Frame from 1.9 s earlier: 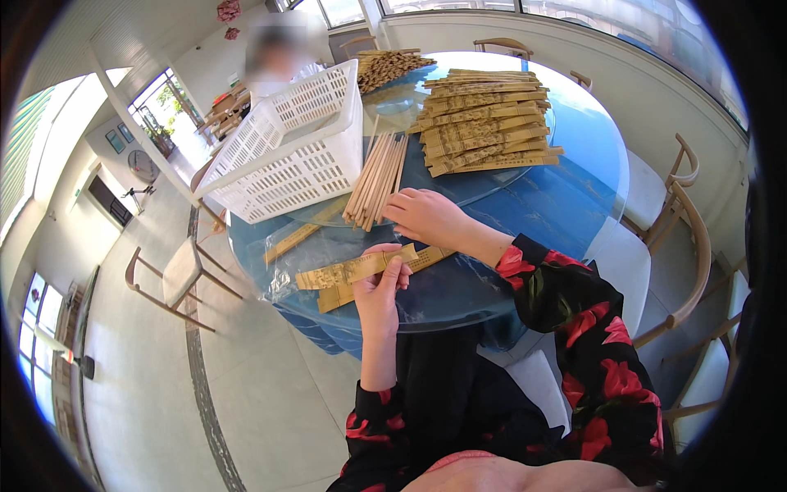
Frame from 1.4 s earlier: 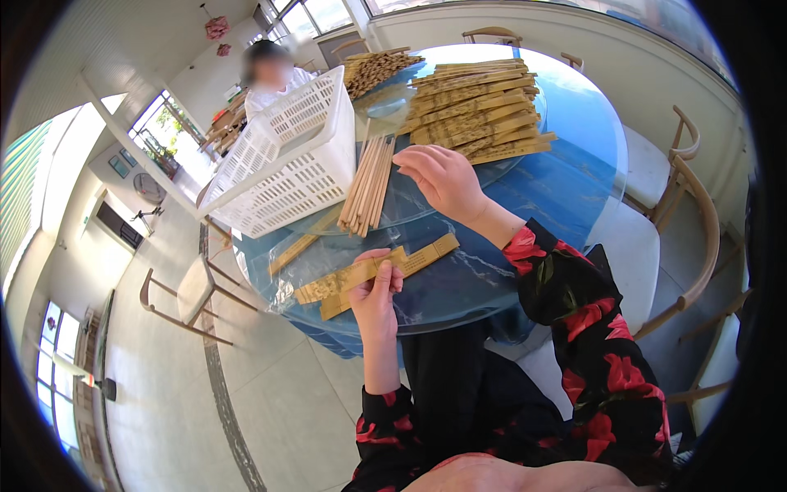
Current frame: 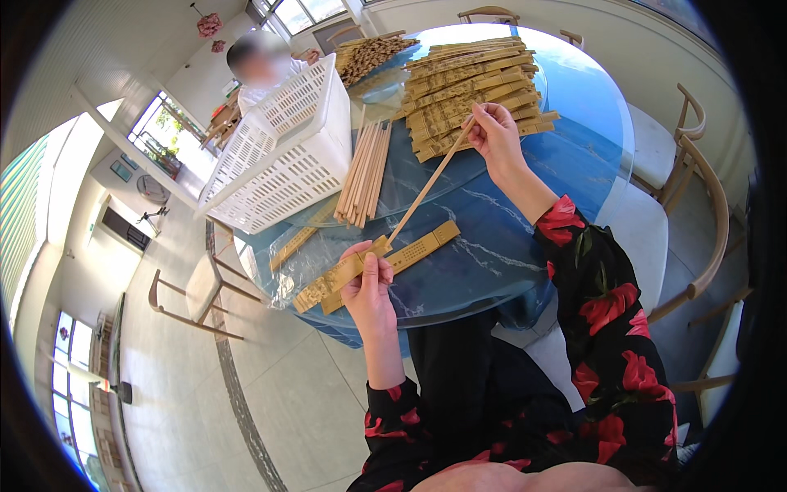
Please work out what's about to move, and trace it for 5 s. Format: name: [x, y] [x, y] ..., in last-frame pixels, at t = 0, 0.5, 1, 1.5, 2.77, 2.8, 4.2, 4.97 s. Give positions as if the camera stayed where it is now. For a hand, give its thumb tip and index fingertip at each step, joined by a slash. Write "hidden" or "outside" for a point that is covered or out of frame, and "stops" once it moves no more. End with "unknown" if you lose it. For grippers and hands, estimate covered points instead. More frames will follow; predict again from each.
printed tan paper chopstick sleeve: [344, 273] [343, 273] [333, 283] [331, 276] [324, 281] [324, 281] [323, 296] [322, 297]
wooden chopstick: [430, 182] [424, 187] [386, 238] hidden hidden hidden hidden hidden
wooden chopstick: hidden hidden hidden hidden hidden hidden [389, 163] [407, 142]
left hand: [366, 254]/[364, 243] [365, 255]/[348, 237] [369, 253]/[351, 235] [379, 253]/[371, 234] [398, 257]/[390, 237] [398, 256]/[389, 237] [357, 259]/[353, 244] [357, 259]/[354, 245]
right hand: [476, 102]/[478, 108] [468, 121]/[472, 131] [429, 198]/[435, 206] [409, 231]/[411, 238] [413, 248]/[420, 254] [412, 248]/[419, 254] [400, 186]/[386, 176] [474, 94]/[462, 104]

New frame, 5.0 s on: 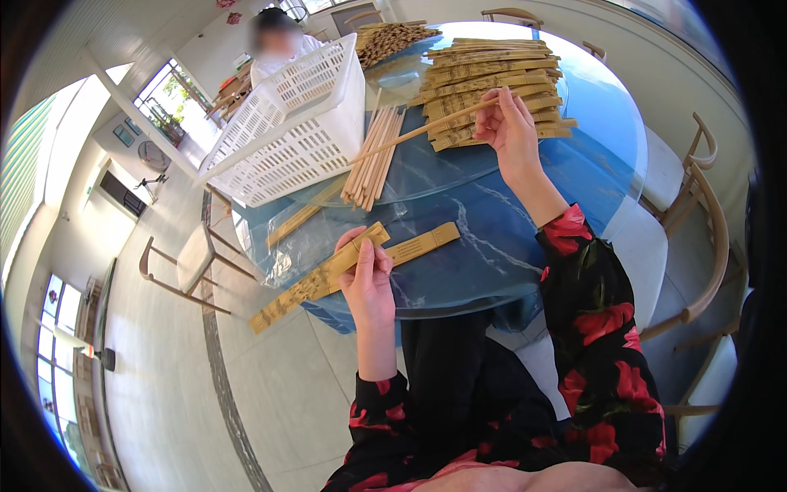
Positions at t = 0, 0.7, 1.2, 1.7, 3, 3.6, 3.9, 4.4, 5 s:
printed tan paper chopstick sleeve: [321, 278] [321, 279] [321, 279] [320, 283] [321, 271] [328, 262] [322, 260] [391, 208] [390, 207]
wooden chopstick: [424, 129] [440, 170] [433, 178] [425, 179] [383, 237] [383, 235] hidden hidden hidden
left hand: [361, 243]/[358, 228] [359, 242]/[357, 227] [358, 243]/[356, 228] [358, 244]/[352, 229] [342, 244]/[369, 230] [338, 244]/[361, 229] [338, 246]/[359, 236] [326, 252]/[341, 233] [327, 253]/[343, 245]
right hand: [498, 90]/[485, 98] [480, 108]/[478, 124] [477, 110]/[478, 128] [461, 122]/[459, 142] [404, 228]/[384, 235] [422, 208]/[402, 221] [420, 232]/[407, 244] [479, 123]/[468, 125] [454, 139]/[434, 142]

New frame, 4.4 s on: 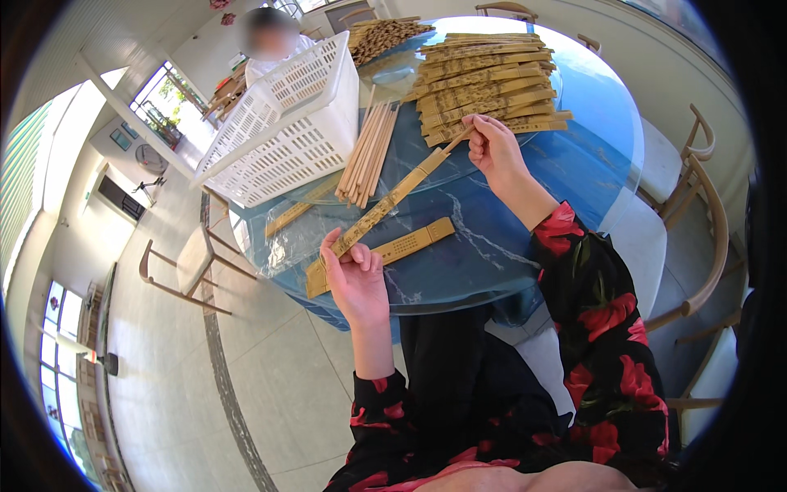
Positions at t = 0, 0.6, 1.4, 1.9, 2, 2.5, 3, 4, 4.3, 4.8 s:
printed tan paper chopstick sleeve: [386, 204] [385, 203] [382, 211] [371, 226] [370, 228] [356, 238] [339, 249] [354, 247] [387, 162] [475, 99]
left hand: [322, 250]/[337, 230] [323, 251]/[339, 242] [321, 252]/[333, 250] [319, 256]/[333, 247] [317, 257]/[331, 245] [313, 260]/[325, 242] [331, 247]/[346, 224] [366, 240]/[369, 219] [361, 242]/[365, 224] [363, 241]/[368, 226]
right hand: [473, 117]/[463, 119] [448, 134]/[428, 137] [447, 149]/[420, 172] [431, 164]/[399, 180] [430, 165]/[398, 181] [416, 188]/[394, 189] [409, 209]/[390, 209] [413, 178]/[409, 191] [473, 106]/[464, 115] [541, 78]/[537, 77]

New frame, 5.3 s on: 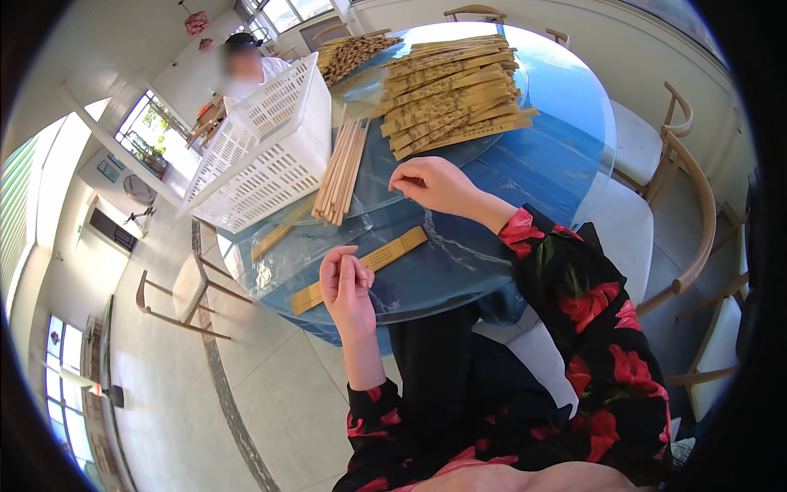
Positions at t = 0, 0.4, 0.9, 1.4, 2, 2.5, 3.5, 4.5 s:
wooden chopstick: hidden hidden hidden [364, 186] [413, 167] [363, 188] [359, 182] [348, 231]
printed tan paper chopstick sleeve: [363, 266] [363, 266] [363, 266] [363, 266] [363, 266] [357, 266] [341, 253] [342, 265]
left hand: [345, 258]/[350, 248] [356, 217]/[353, 216] [341, 205]/[335, 208] [345, 258]/[341, 257] [384, 264]/[374, 249] [376, 259]/[370, 245] [337, 250]/[331, 245] [368, 252]/[368, 244]
right hand: [400, 185]/[399, 185] [396, 206]/[393, 207] [393, 210]/[390, 210] [382, 223]/[384, 221] [399, 165]/[412, 193] [402, 209]/[402, 200] [389, 200]/[396, 205] [400, 250]/[398, 255]

